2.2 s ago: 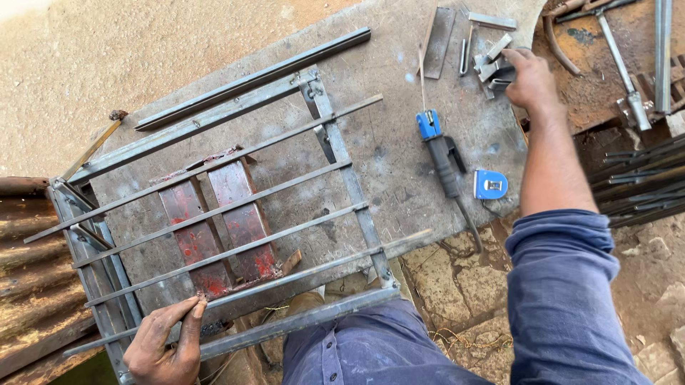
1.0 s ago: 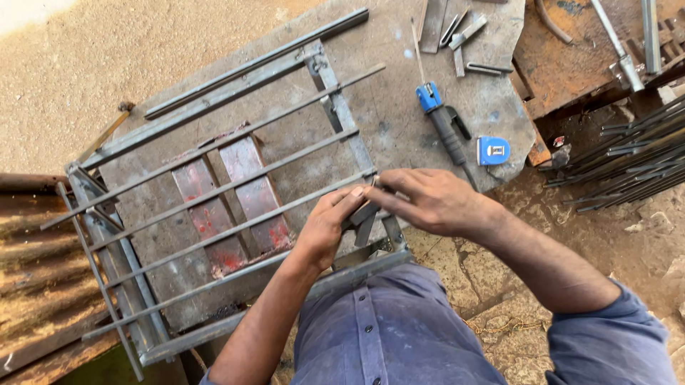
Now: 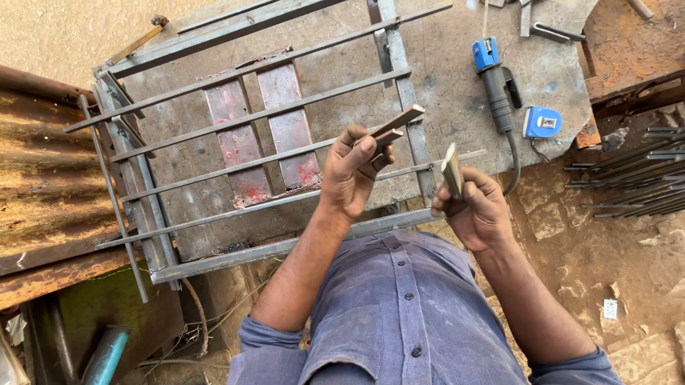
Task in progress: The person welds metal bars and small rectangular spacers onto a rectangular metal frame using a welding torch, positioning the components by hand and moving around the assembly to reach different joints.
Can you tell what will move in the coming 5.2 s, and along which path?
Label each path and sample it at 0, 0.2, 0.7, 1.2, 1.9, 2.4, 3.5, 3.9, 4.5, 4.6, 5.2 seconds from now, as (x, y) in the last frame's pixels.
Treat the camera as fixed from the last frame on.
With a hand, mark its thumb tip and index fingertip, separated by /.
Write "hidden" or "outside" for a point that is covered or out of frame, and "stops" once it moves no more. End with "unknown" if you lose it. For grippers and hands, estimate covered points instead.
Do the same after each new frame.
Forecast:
U-shaped steel spacer clip: (392, 130) (392, 131) (395, 138) (393, 148) (379, 148) (377, 148) (328, 135) (366, 98) (348, 117) (339, 118) (293, 123)
U-shaped steel spacer clip: (452, 173) (452, 160) (462, 180) (447, 166) (397, 153) (388, 145) (395, 117) (397, 81) (386, 70) (393, 59) (372, 54)
left hand: (371, 142)/(370, 134) (367, 148)/(372, 140) (386, 159)/(396, 146) (395, 171)/(394, 156) (391, 164)/(383, 145) (385, 163)/(379, 148) (336, 128)/(330, 138) (382, 101)/(378, 87) (331, 122)/(332, 99) (302, 130)/(307, 106) (357, 92)/(350, 67)
right hand: (471, 187)/(456, 174) (455, 188)/(449, 167) (468, 172)/(467, 157) (458, 160)/(469, 136) (409, 166)/(416, 151) (395, 170)/(397, 144) (419, 121)/(421, 92) (399, 66)/(407, 50) (389, 55)/(391, 41) (400, 41)/(402, 27) (379, 31)/(375, 21)

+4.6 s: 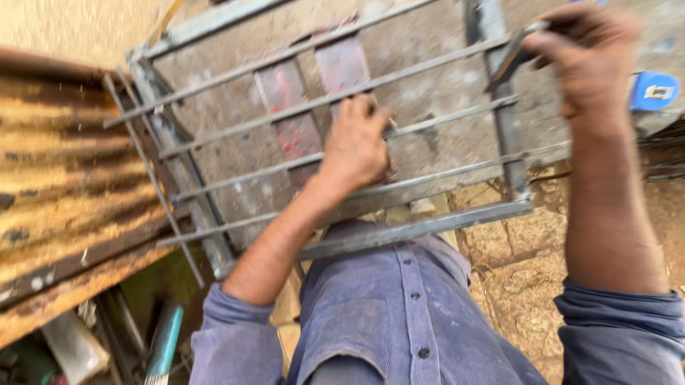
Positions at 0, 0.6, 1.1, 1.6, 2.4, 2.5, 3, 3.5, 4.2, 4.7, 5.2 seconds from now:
blue and black welding electrode holder: (588, 55) (588, 55) (588, 55) (588, 55) (608, 70) (622, 75) (599, 211) (499, 226) (474, 214) (465, 208) (461, 207)
U-shaped steel spacer clip: (416, 114) (358, 115) stops
U-shaped steel spacer clip: (515, 57) (502, 51) (476, 74) (475, 90) (489, 91) (486, 90) (486, 82) (488, 82) (482, 79) (477, 77) hidden
left hand: (382, 138)/(391, 110) (455, 94)/(448, 58) (468, 85)/(463, 77) (466, 81)/(459, 77) (463, 78)/(458, 79) (462, 79)/(457, 78) (464, 85)/(458, 81) (469, 97)/(464, 95) (472, 96)/(465, 87) (474, 95)/(460, 89) (469, 98)/(455, 84)
right hand: (532, 34)/(543, 16) (508, 20)/(510, 8) (540, 15)/outside (609, 72)/(617, 55) (591, 94)/(613, 68) (601, 99)/(626, 72) (581, 223)/(594, 214) (489, 248)/(510, 215) (473, 238)/(491, 206) (467, 236)/(482, 202) (469, 239)/(478, 202)

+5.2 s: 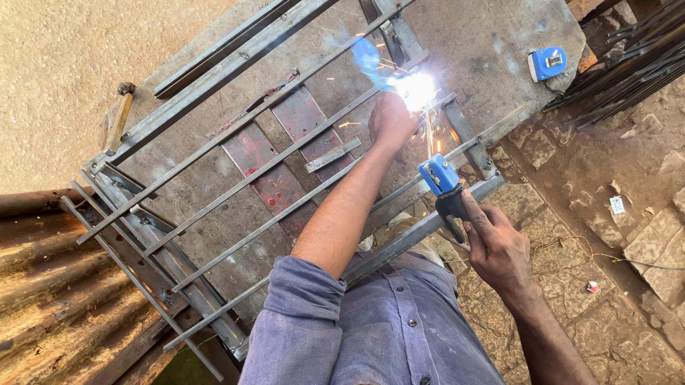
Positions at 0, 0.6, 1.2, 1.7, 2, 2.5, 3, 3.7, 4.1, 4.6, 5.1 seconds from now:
blue and black welding electrode holder: (449, 202) (455, 198) (518, 185) (583, 153) (536, 163) (512, 181) (499, 183) (455, 256) (363, 276) (330, 311) (316, 308)
U-shaped steel spacer clip: (333, 154) (333, 154) (333, 154) (333, 154) (347, 153) (206, 251) (153, 322) (238, 234) (231, 238) (234, 240) (246, 237)
U-shaped steel spacer clip: hidden hidden (408, 81) (421, 66) (421, 66) (421, 66) hidden hidden hidden hidden hidden
left hand: (420, 106)/(403, 98) (424, 98)/(408, 95) (417, 102)/(412, 103) (315, 146)/(306, 133) (340, 163)/(339, 148) (194, 263)/(165, 258) (153, 343)/(152, 328) (237, 259)/(235, 251) (234, 256)/(226, 250) (234, 257)/(226, 250) (226, 258)/(230, 251)
right hand: (470, 229)/(465, 193) (470, 222)/(472, 190) (526, 209)/(540, 176) (594, 183)/(588, 139) (558, 193)/(534, 155) (529, 190)/(509, 159) (509, 178)/(491, 176) (467, 262)/(465, 252) (373, 307)/(378, 267) (349, 333)/(348, 291) (331, 326)/(331, 292)

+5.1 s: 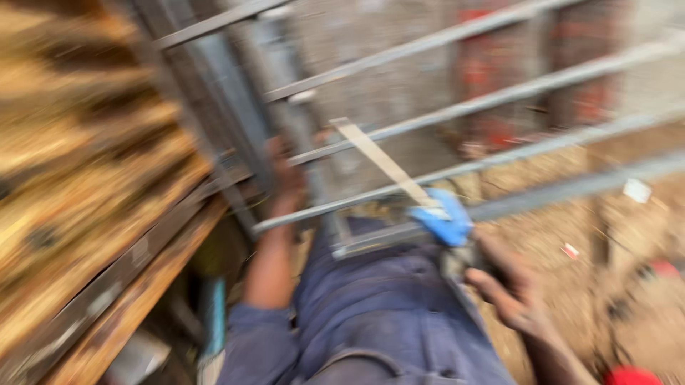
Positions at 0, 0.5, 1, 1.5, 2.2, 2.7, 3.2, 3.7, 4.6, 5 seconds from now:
blue and black welding electrode holder: (458, 246) (435, 252) (469, 239) (458, 235) (451, 228) (446, 225) (446, 221) (439, 217) stops
left hand: (287, 136)/(286, 127) (318, 136)/(312, 132) (332, 140)/(325, 129) (332, 139)/(326, 126) (333, 145)/(323, 129) (329, 141)/(322, 126) (327, 139)/(320, 125) (316, 154)/(307, 137) (321, 145)/(318, 133) (317, 142)/(317, 131)
right hand: (470, 271)/(471, 230) (456, 279)/(451, 234) (483, 267)/(481, 222) (473, 263)/(470, 218) (465, 257)/(464, 214) (462, 253)/(458, 209) (462, 246)/(455, 204) (452, 244)/(438, 201) (447, 239)/(431, 199) (449, 235)/(426, 199)

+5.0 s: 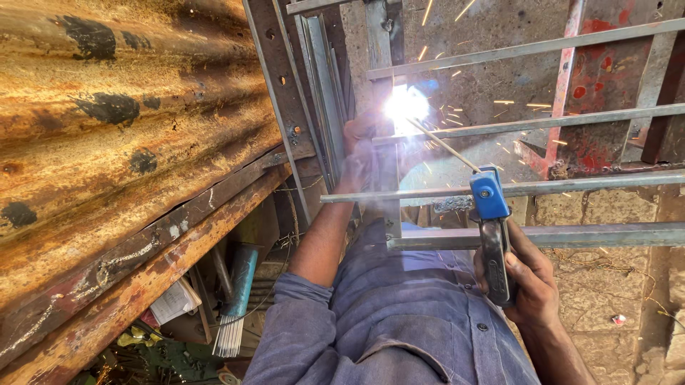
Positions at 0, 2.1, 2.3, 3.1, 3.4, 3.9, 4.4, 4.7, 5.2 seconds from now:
blue and black welding electrode holder: (493, 231) hidden outside outside outside stops
left hand: (388, 132)/(390, 121) (260, 132)/(253, 132) (465, 170)/(436, 160) outside outside outside outside outside outside

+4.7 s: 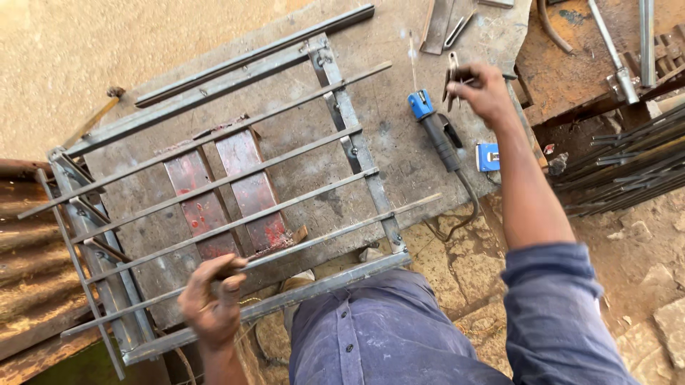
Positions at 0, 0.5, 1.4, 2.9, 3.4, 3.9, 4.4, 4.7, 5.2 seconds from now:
U-shaped steel spacer clip: (449, 86) (377, 195) (361, 200) (340, 207) (332, 205) (323, 199) (335, 187) (332, 189) (323, 190)
U-shaped steel spacer clip: (458, 75) (392, 170) (452, 178) (350, 203) (345, 203) (335, 195) (343, 182) (340, 185) (466, 89)
U-shaped steel spacer clip: (490, 79) (490, 79) (490, 79) (490, 79) (485, 83) (496, 55) (366, 169) (356, 177) (478, 87)
left hand: (239, 275)/(232, 254) (365, 173)/(392, 179) (362, 201)/(359, 184) (355, 211)/(348, 192) (347, 212)/(341, 195) (339, 203)/(333, 189) (350, 190)/(344, 170) (348, 193)/(342, 172) (335, 191)/(330, 177)
right hand: (450, 91)/(452, 79) (398, 199)/(393, 180) (463, 174)/(471, 169) (363, 218)/(362, 198) (479, 93)/(476, 80) (493, 58)/(495, 46) (372, 187)/(366, 164) (362, 194)/(354, 171) (469, 94)/(472, 83)

